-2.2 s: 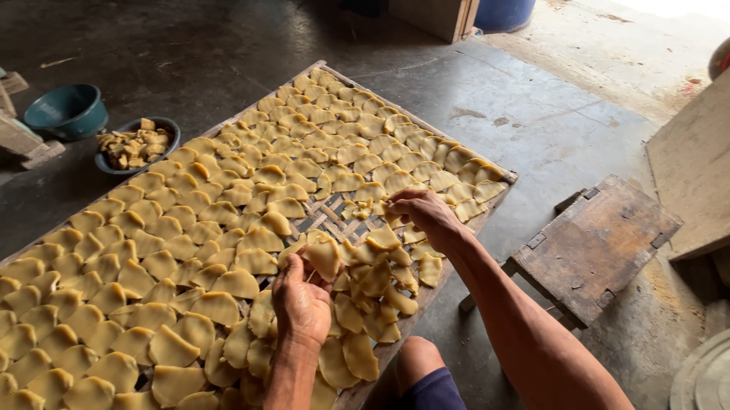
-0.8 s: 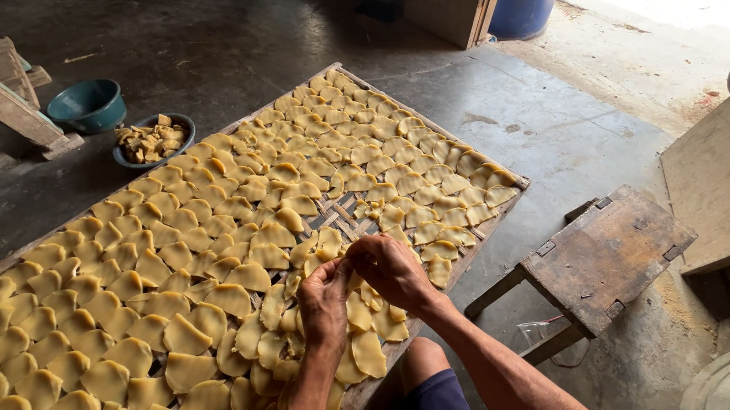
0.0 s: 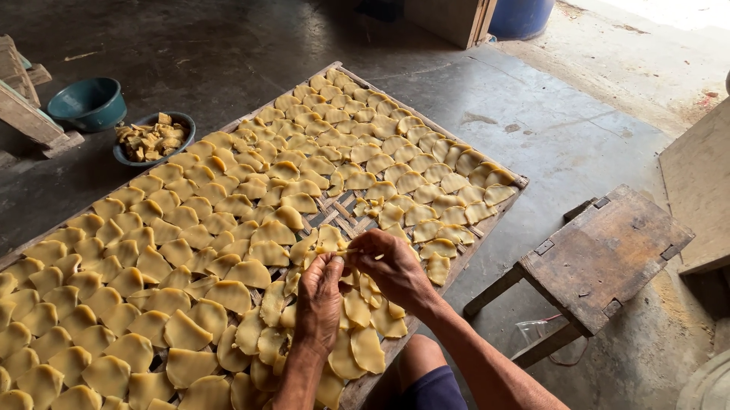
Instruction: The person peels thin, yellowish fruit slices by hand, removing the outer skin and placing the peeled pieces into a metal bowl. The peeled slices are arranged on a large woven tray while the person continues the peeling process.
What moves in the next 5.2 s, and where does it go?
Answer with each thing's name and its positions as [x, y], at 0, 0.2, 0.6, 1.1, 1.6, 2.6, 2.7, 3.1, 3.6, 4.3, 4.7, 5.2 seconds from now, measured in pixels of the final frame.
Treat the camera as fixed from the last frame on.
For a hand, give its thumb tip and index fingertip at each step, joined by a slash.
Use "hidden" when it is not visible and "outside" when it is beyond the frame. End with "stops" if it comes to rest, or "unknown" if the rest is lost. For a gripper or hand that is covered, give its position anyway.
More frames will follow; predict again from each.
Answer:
thin yellow slice: [339, 257] [340, 256] [323, 257] [323, 231] [364, 225] hidden hidden hidden hidden hidden hidden hidden
thin yellow slice: hidden [354, 248] [378, 229] [362, 225] hidden hidden hidden hidden hidden hidden hidden hidden
left hand: [340, 258]/[350, 259] [329, 255]/[346, 261] [308, 246]/[305, 252] [315, 216]/[322, 223] [356, 201]/[353, 207] outside outside outside outside outside outside outside
right hand: [354, 255]/[349, 249] [360, 252]/[356, 249] [394, 218]/[394, 216] [373, 219]/[361, 209] [407, 215]/[405, 200] [389, 333]/[371, 314] outside/[328, 381] outside outside outside outside outside

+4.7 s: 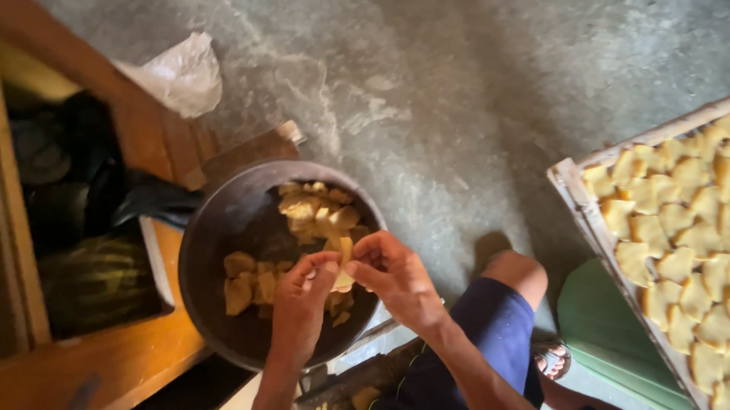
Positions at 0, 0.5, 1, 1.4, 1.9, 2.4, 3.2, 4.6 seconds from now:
thin stack of yellow slices: [343, 262] [502, 242] [657, 286] outside outside outside outside outside
left hand: [338, 266]/[341, 258] [499, 261]/[504, 254] [648, 299]/[635, 284] outside outside outside outside outside
right hand: [349, 266]/[351, 256] [510, 267]/[513, 249] [674, 315]/[683, 291] outside outside outside outside outside

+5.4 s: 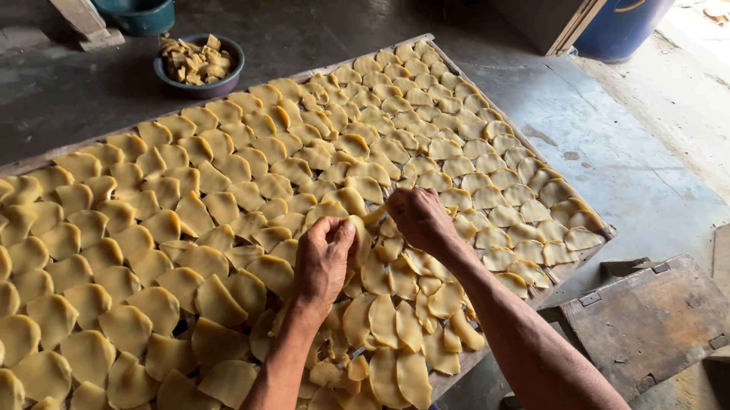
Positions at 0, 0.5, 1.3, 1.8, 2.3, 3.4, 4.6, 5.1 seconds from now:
thin stack of yellow slices: [358, 237] [365, 228] [361, 187] [365, 193] [392, 202] hidden hidden hidden
translucent yellow slice: hidden hidden [414, 172] [402, 195] [425, 168] hidden hidden hidden
left hand: [352, 222]/[353, 227] [368, 218]/[368, 225] [329, 194]/[345, 188] [342, 184]/[353, 188] [378, 182]/[383, 187] [351, 200]/[341, 192] unknown
right hand: [389, 206]/[392, 209] [376, 233]/[374, 223] [442, 160]/[440, 168] [417, 184]/[413, 188] [420, 179]/[416, 181] [442, 184]/[440, 187] [443, 193]/[440, 199] [436, 200]/[433, 201]

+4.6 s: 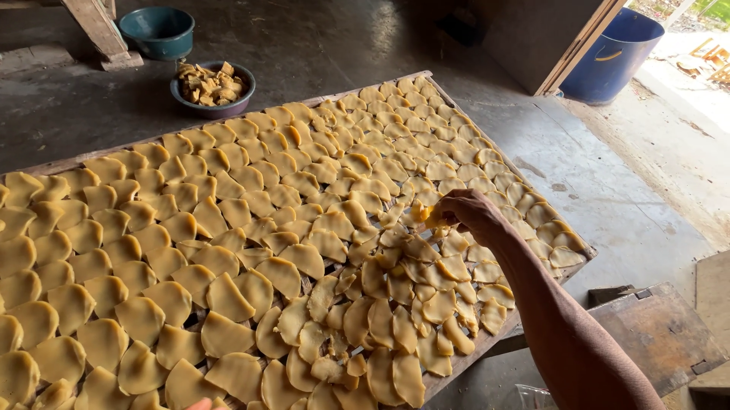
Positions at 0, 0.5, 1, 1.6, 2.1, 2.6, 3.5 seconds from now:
small curled yellow slice: [425, 213] [425, 224] [422, 233] [429, 235] stops
right hand: [438, 207]/[436, 213] [431, 214]/[429, 215] [435, 220]/[432, 222] [451, 226]/[458, 239] [480, 388]/[473, 399] outside outside

